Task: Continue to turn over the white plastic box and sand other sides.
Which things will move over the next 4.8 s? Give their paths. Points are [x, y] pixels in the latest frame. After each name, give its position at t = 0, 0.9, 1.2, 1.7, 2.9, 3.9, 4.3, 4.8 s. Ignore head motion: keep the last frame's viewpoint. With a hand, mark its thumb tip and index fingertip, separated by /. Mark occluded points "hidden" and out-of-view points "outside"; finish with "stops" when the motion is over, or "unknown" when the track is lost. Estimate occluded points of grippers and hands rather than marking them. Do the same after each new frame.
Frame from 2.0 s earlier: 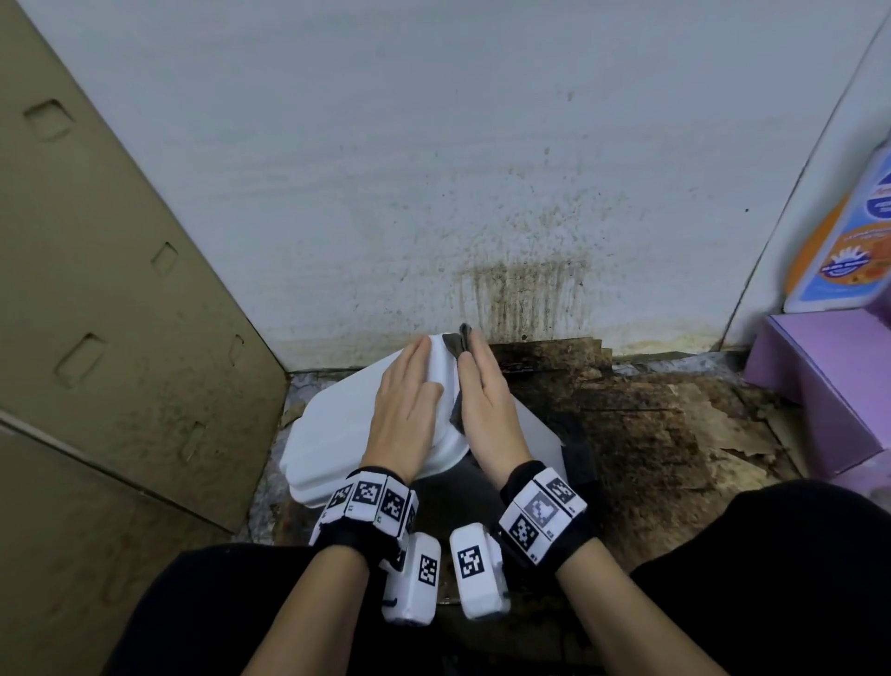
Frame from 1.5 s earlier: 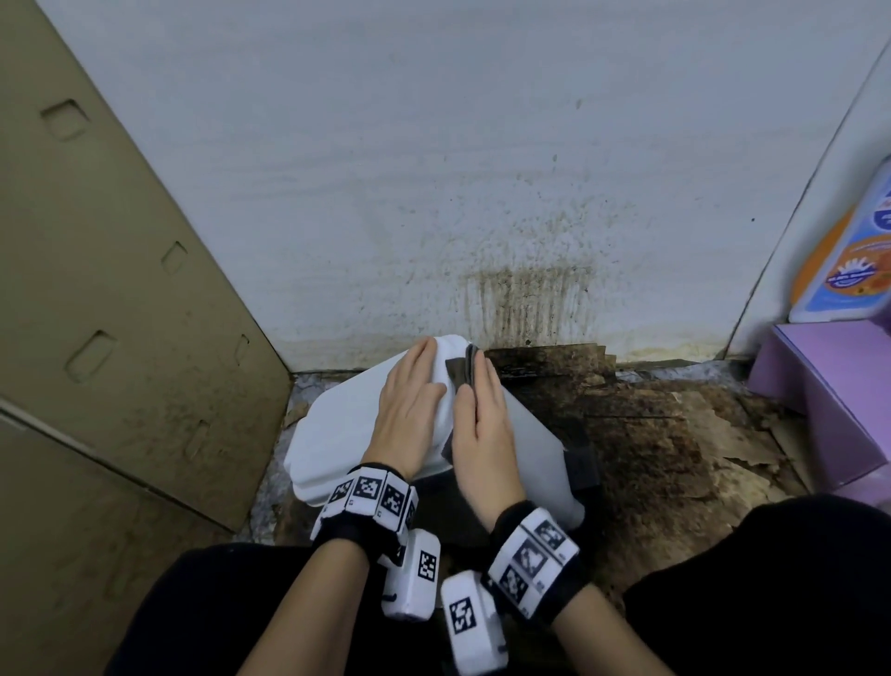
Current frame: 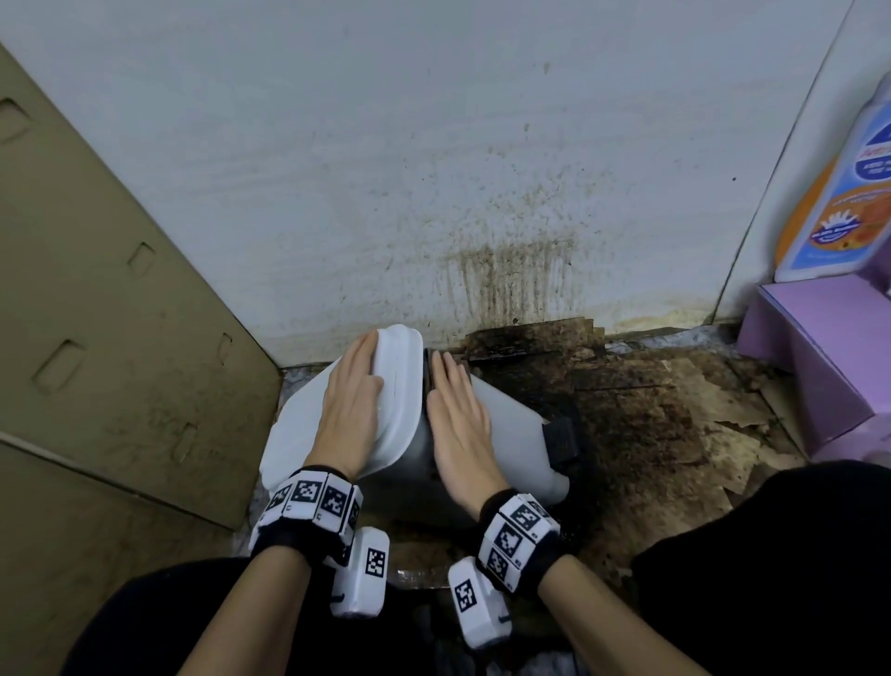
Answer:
white plastic box with lid: [414, 435] [416, 433] [418, 433] [414, 427] [407, 426] [501, 432] [508, 430] [491, 432]
dark folded sandpaper: [427, 365] [458, 374] [450, 377] [530, 412] [478, 345] [618, 373] [633, 379] [607, 438]
left hand: [371, 379]/[375, 332] [388, 382]/[392, 330] [392, 384]/[395, 330] [399, 382]/[404, 328] [445, 367]/[430, 323] [417, 408]/[370, 432] [430, 410]/[341, 416] [409, 370]/[349, 373]
right hand: [437, 394]/[439, 352] [465, 393]/[470, 356] [458, 391]/[454, 351] [522, 426]/[538, 404] [474, 350]/[471, 318] [594, 372]/[619, 343] [602, 374]/[630, 354] [578, 426]/[632, 417]

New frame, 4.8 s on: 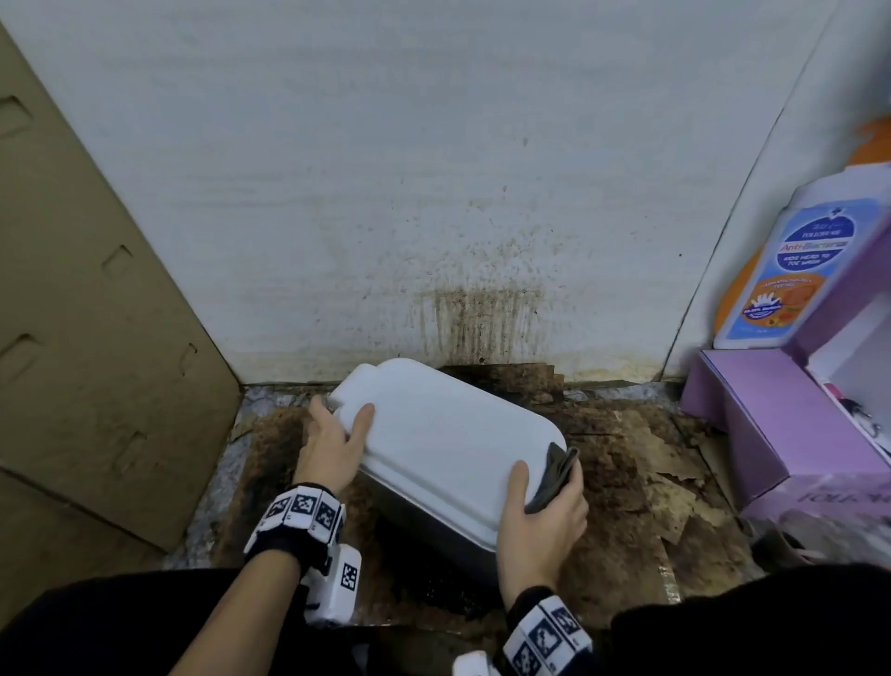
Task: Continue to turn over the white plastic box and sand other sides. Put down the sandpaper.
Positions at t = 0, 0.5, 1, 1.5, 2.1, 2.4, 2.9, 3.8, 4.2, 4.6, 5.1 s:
white plastic box with lid: [445, 463] [446, 459] [449, 460] [459, 452] [459, 444] [463, 451] [465, 453] [461, 423] stops
dark folded sandpaper: [551, 477] [576, 438] [565, 446] [549, 488] [540, 444] [536, 463] [494, 408] [450, 500] [469, 506] [492, 472] [819, 422]
left hand: [374, 397]/[315, 395] [414, 433]/[393, 451] [436, 455]/[402, 461] [428, 428]/[419, 418] [446, 452]/[425, 449] [433, 447]/[430, 437] [419, 444]/[415, 439] [423, 468]/[425, 453] [415, 465]/[416, 469] [435, 438]/[434, 437] [719, 348]/[714, 344]
right hand: [526, 464]/[576, 459] [562, 421]/[567, 413] [537, 429]/[555, 413] [531, 474]/[558, 463] [517, 436]/[534, 417] [525, 454]/[538, 436] [498, 414]/[486, 382] [486, 490]/[469, 458] [512, 480]/[518, 475] [544, 452]/[544, 448] outside

